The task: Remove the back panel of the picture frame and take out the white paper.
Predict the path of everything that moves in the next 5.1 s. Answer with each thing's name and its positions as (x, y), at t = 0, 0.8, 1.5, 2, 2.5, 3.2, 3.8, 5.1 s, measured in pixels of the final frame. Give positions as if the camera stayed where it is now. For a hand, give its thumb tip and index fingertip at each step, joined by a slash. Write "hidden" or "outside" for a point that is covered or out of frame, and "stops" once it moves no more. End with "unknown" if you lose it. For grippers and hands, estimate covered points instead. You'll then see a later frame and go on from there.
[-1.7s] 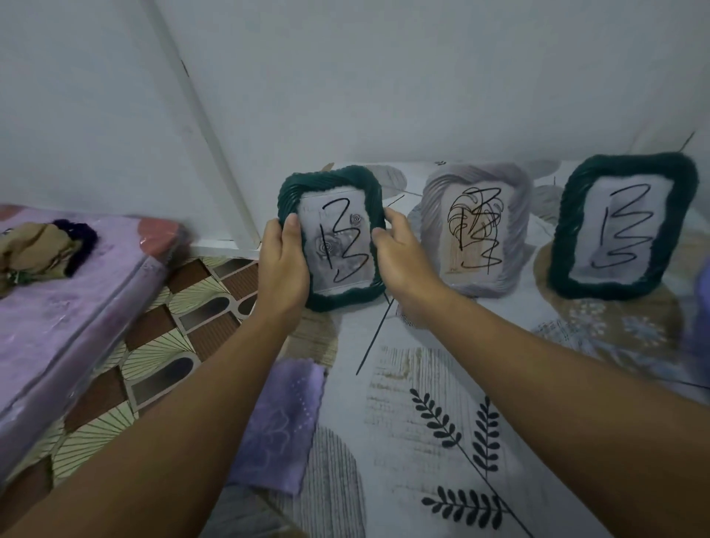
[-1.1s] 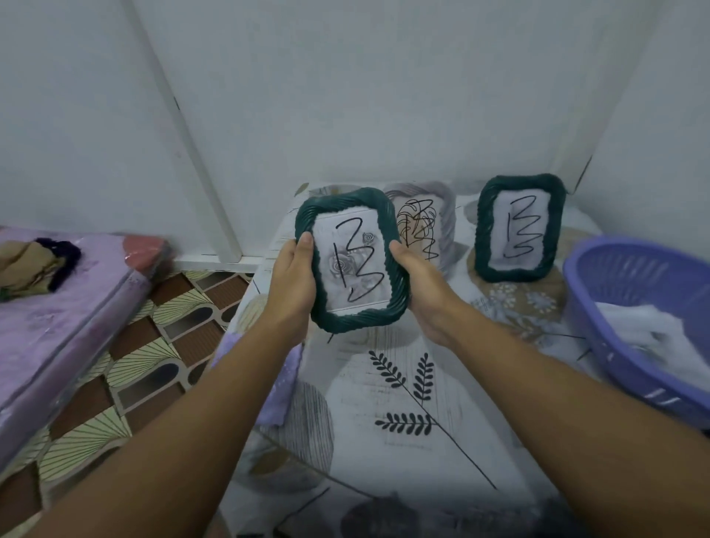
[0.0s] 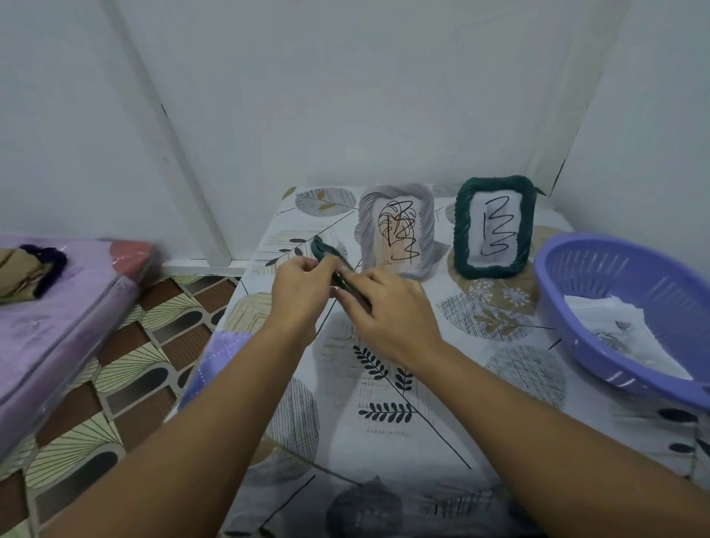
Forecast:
green picture frame: (338, 272) (383, 342) stops
left hand: (332, 262)/(329, 274) (345, 303)/(342, 306) (355, 303)/(344, 314) (343, 307)/(343, 314) (340, 305)/(340, 312) (344, 319)/(332, 322) (347, 325)/(332, 323) (350, 382)/(360, 384)
right hand: (341, 288)/(340, 264) (409, 303)/(412, 296) (401, 300)/(413, 307) (403, 300)/(414, 309) (407, 302)/(414, 309) (416, 308)/(423, 303) (414, 312)/(420, 307) (418, 382)/(416, 377)

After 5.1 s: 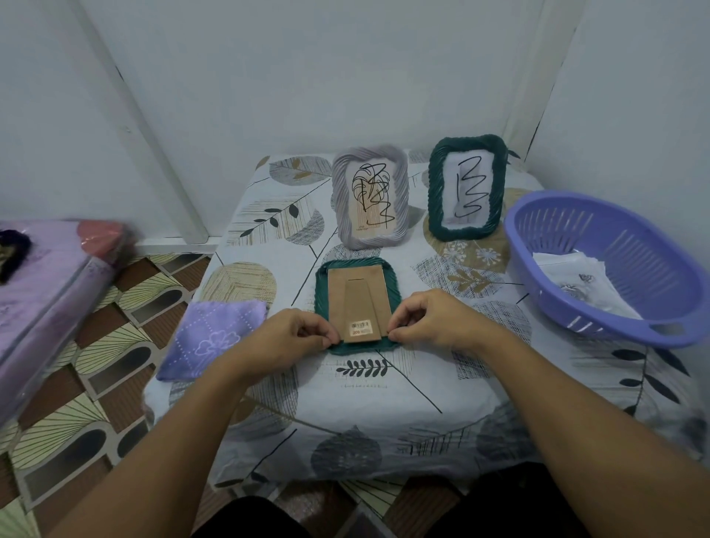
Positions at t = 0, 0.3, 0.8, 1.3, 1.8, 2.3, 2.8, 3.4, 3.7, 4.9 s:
left hand: (328, 342)/(337, 343) (327, 340)/(338, 342) (317, 314)/(310, 319) (317, 315)/(311, 320) (317, 313)/(311, 320) (320, 299)/(310, 307) (320, 304)/(311, 308) (320, 282)/(316, 291) (332, 283)/(327, 300) (339, 285)/(329, 296)
right hand: (393, 338)/(391, 334) (396, 340)/(391, 334) (397, 340)/(392, 333) (399, 342)/(393, 333) (399, 338)/(389, 337) (387, 288)/(387, 291) (338, 312)/(367, 282) (341, 298)/(369, 274) (338, 291)/(372, 272) (340, 291)/(374, 277)

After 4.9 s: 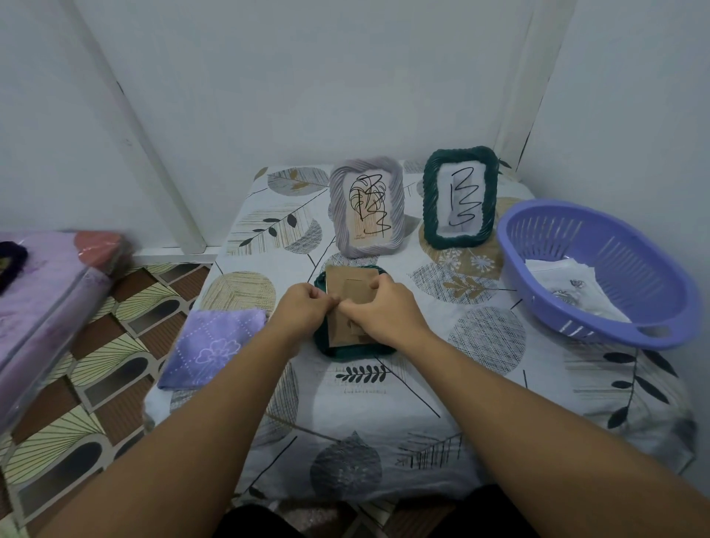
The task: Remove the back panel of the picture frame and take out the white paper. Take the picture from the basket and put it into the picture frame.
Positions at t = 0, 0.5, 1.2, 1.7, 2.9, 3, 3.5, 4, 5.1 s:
brown cardboard back panel: (356, 305) (353, 291) (425, 293) (435, 302) stops
white paper insert: hidden (374, 322) (374, 322) (374, 322) (366, 312) (368, 311) (368, 301) (380, 293) (494, 291)
left hand: (338, 293)/(328, 304) (330, 286)/(324, 294) (315, 307)/(311, 311) (317, 309)/(313, 311) (346, 315)/(325, 309) (346, 315)/(327, 308) (336, 290)/(331, 294) (352, 281)/(342, 283) (448, 280)/(445, 292)
right hand: (338, 298)/(372, 284) (358, 285)/(374, 275) (433, 295)/(431, 277) (444, 298)/(460, 291) (375, 316)/(390, 291) (374, 315)/(389, 291) (374, 301)/(388, 290) (391, 282)/(389, 292) (556, 297)/(544, 287)

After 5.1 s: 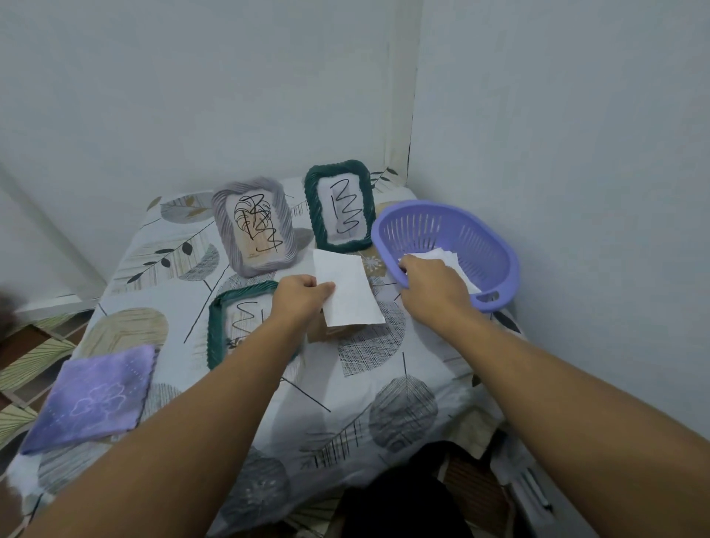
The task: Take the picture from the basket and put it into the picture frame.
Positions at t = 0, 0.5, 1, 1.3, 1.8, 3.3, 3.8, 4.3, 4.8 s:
white paper insert: (347, 288) (386, 289) (389, 292) (393, 299) stops
paper picture with gray print: (446, 267) (446, 267) (446, 267) (446, 267) (446, 267) (414, 243) (350, 217) (270, 286) (249, 319)
left hand: (330, 284)/(329, 296) (374, 278)/(371, 288) (380, 293)/(379, 292) (386, 293)/(384, 292) (374, 249)/(378, 264) (389, 229)/(376, 237) (339, 226)/(339, 229) (249, 272)/(251, 270) (227, 310)/(216, 309)
right hand: (418, 284)/(409, 277) (417, 272)/(409, 268) (416, 283)/(404, 274) (417, 287)/(405, 278) (396, 265)/(406, 266) (435, 232)/(437, 239) (349, 233)/(361, 241) (282, 269)/(288, 269) (259, 305)/(269, 301)

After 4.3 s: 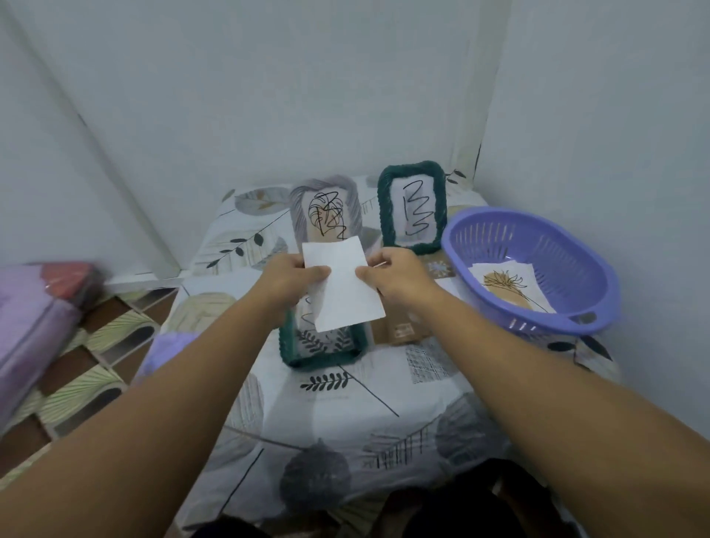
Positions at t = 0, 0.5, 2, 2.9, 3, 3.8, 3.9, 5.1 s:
brown cardboard back panel: (399, 314) (399, 314) (399, 314) (399, 314) (399, 314) (399, 305) (394, 301) (318, 311)
paper picture with gray print: (343, 283) (313, 313) (320, 322) stops
left hand: (326, 268)/(327, 266) (299, 303)/(289, 300) (308, 314)/(294, 303) (290, 302)/(280, 302) (277, 306)/(271, 306) (283, 317)/(277, 320) (282, 317)/(277, 320) (287, 308)/(288, 317)
right hand: (358, 268)/(363, 268) (331, 301)/(340, 298) (330, 316)/(339, 296) (335, 295)/(344, 286) (344, 285)/(353, 281) (370, 313)/(407, 268) (372, 307)/(400, 258) (331, 309)/(339, 295)

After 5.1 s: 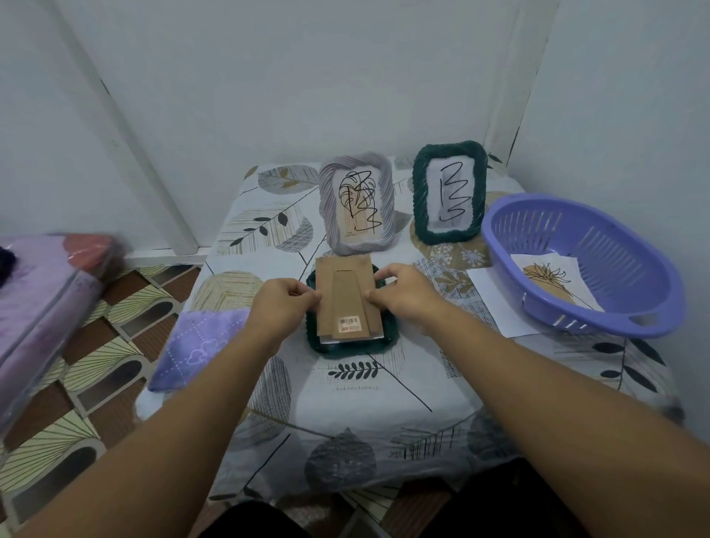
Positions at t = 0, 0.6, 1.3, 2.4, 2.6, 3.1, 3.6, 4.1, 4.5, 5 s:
left hand: (317, 291)/(317, 301) (326, 300)/(317, 309) (330, 302)/(318, 300) (326, 292)/(314, 290) (326, 292)/(313, 283) (327, 293)/(310, 277) (328, 295)/(312, 280) (329, 295)/(313, 276) (328, 293)/(319, 273) (328, 294)/(312, 266)

